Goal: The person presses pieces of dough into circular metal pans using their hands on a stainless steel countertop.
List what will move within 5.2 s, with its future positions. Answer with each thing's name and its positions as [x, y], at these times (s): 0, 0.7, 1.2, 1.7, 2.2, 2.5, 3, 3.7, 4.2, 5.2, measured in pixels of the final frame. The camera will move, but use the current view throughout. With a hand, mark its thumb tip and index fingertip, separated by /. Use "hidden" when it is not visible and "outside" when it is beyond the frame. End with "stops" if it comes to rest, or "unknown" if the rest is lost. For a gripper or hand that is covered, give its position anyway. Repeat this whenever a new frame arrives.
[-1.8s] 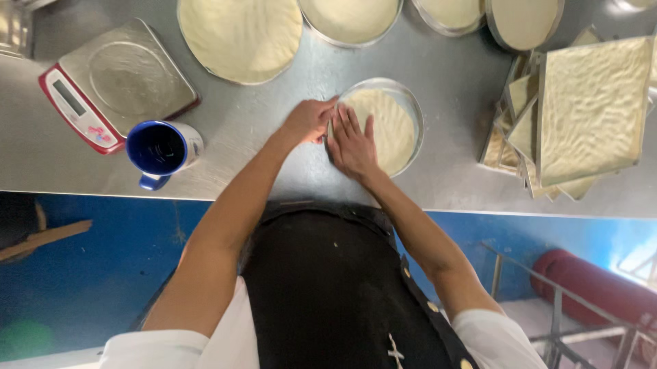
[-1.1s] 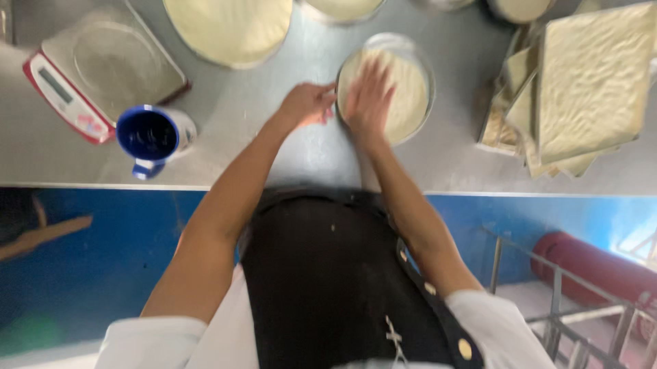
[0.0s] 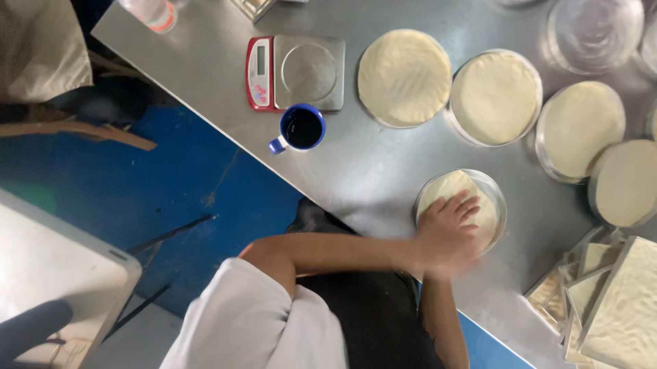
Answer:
round metal pan with dough: [461, 213] [445, 208] [451, 199] [453, 201] [442, 208] [440, 211] [443, 204] [443, 212] [445, 208] [441, 212]
left hand: [483, 259]/[490, 233] [422, 169]/[434, 161] [424, 165]/[425, 169] [425, 172]/[437, 164] [421, 175]/[433, 167] [422, 175]/[433, 166] [416, 173]/[426, 165] [421, 175]/[433, 169] [423, 173]/[435, 166] [423, 175]/[429, 173]
right hand: [447, 196]/[472, 190] [427, 200]/[441, 184] [426, 184]/[448, 170] [418, 189]/[439, 179] [448, 203]/[471, 197] [443, 195]/[459, 187] [445, 191]/[466, 180] [416, 189]/[435, 174] [428, 181]/[439, 170] [430, 181]/[440, 173]

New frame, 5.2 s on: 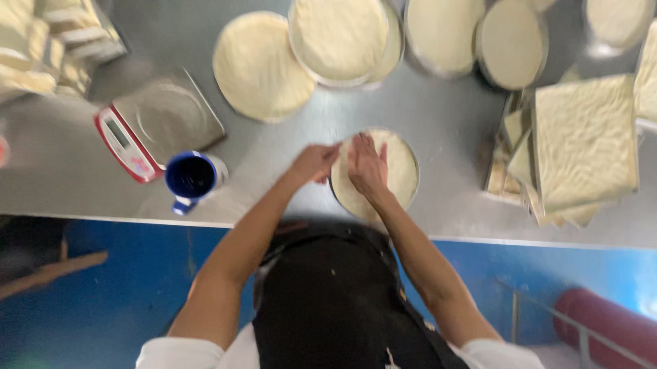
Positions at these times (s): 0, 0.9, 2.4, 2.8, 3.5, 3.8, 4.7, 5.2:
round metal pan with dough: [374, 175] [382, 177] [384, 168] [461, 122] stops
large round pan with dimpled dough: [339, 34] [339, 44] [313, 57] stops
round metal pan with dough: hidden hidden hidden hidden hidden [388, 100] [380, 173] [382, 166]
left hand: [339, 153]/[345, 146] [322, 92]/[328, 97] [334, 137]/[333, 129] [333, 142]/[334, 129] [339, 150]/[339, 135] [334, 132]/[333, 127] [338, 148]/[344, 143] [336, 148]/[345, 146]
right hand: [352, 152]/[358, 138] [362, 169]/[374, 148] [371, 149]/[384, 126] [387, 20]/[391, 1] outside [411, 131]/[433, 113] [352, 186]/[350, 159] [347, 187]/[346, 159]

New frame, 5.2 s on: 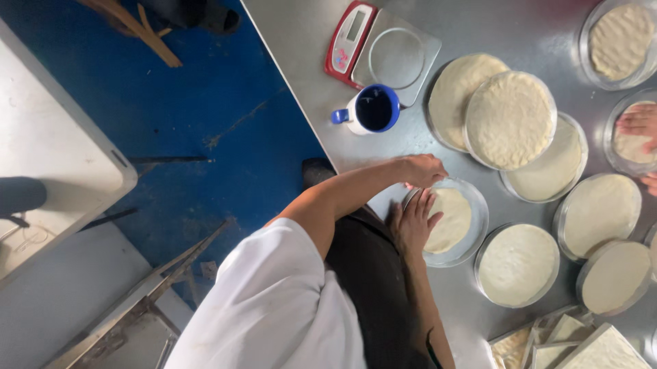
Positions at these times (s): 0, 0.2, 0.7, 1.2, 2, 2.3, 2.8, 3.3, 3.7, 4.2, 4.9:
round metal pan with dough: [443, 222] [443, 221] [440, 226] [439, 237] [446, 219] [444, 221] [450, 221] [449, 227] [449, 226] [446, 223] [443, 219]
left hand: [437, 177]/[440, 183] [438, 177]/[441, 184] [435, 180]/[449, 182] [435, 198]/[445, 196] [441, 173]/[455, 176] [442, 177]/[456, 181] [445, 177]/[461, 181] [444, 180]/[458, 184] [444, 180]/[458, 182] [448, 176]/[458, 176] [444, 180]/[456, 176]
right hand: [404, 205]/[425, 190] [414, 206]/[435, 193] [420, 202]/[441, 188] [409, 220]/[430, 206] [431, 207]/[449, 199] [421, 204]/[438, 191] [434, 209]/[453, 197] [444, 210]/[464, 204] [436, 205]/[454, 193] [421, 201]/[441, 191] [424, 204]/[446, 198]

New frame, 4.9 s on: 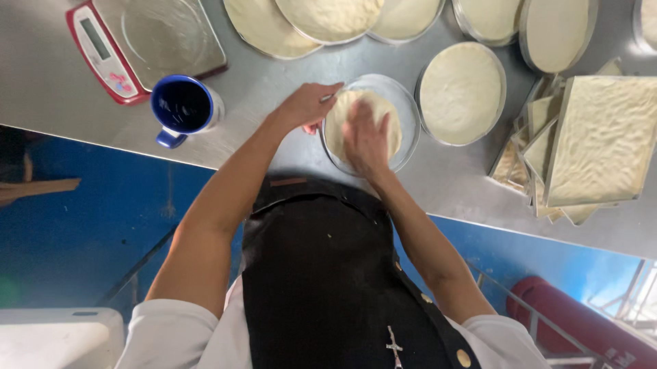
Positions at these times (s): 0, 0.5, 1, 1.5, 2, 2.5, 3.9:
right hand: [346, 127]/[359, 102] [348, 112]/[364, 88] [343, 109]/[353, 90] [347, 143]/[354, 118] [355, 121]/[371, 98] [346, 132]/[357, 104] [343, 122]/[356, 100]

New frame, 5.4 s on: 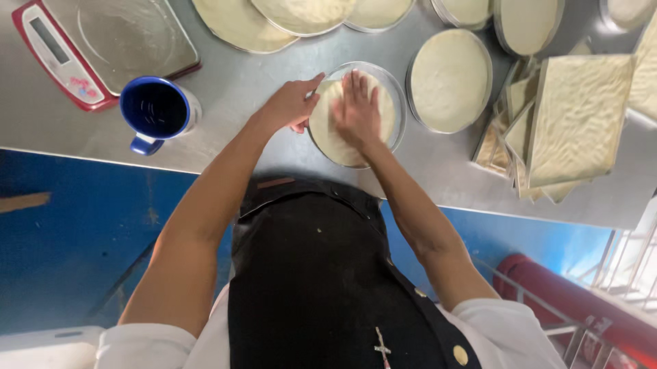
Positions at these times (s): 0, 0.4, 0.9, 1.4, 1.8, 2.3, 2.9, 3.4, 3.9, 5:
round metal pan with dough: [355, 115] [362, 116] [367, 105] [367, 82] [359, 86] [358, 93] [359, 99] [363, 88] [356, 109] [360, 90]
left hand: [318, 89]/[325, 65] [319, 94]/[327, 71] [321, 86]/[326, 63] [322, 76]/[326, 54] [317, 70]/[322, 45] [315, 78]/[324, 56] [315, 85]/[323, 63] [316, 85]/[322, 62] [318, 72]/[325, 58] [316, 71]/[328, 56]
right hand: [341, 94]/[351, 69] [337, 87]/[347, 62] [332, 86]/[338, 63] [340, 65]/[348, 40] [352, 95]/[363, 69] [358, 86]/[376, 63] [339, 87]/[352, 62] [330, 77]/[337, 54] [323, 94]/[329, 69] [343, 89]/[351, 65]

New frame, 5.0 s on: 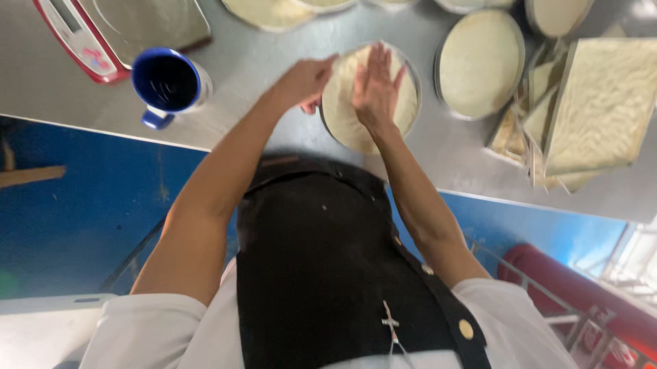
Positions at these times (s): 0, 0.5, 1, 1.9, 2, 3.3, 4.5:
round metal pan with dough: [370, 98] [370, 111] [366, 106] [358, 108] [357, 106] [356, 94] [353, 95]
left hand: [327, 80]/[339, 65] [332, 71]/[335, 75] [326, 79]/[333, 71] [321, 78]/[329, 71] [319, 77]/[326, 71] [379, 113]/[373, 78] [377, 134]/[375, 100]
right hand: [353, 97]/[362, 74] [327, 122]/[327, 94] [340, 86]/[352, 63] [325, 97]/[336, 70] [331, 95]/[342, 66] [388, 127]/[402, 104] [384, 129]/[399, 107]

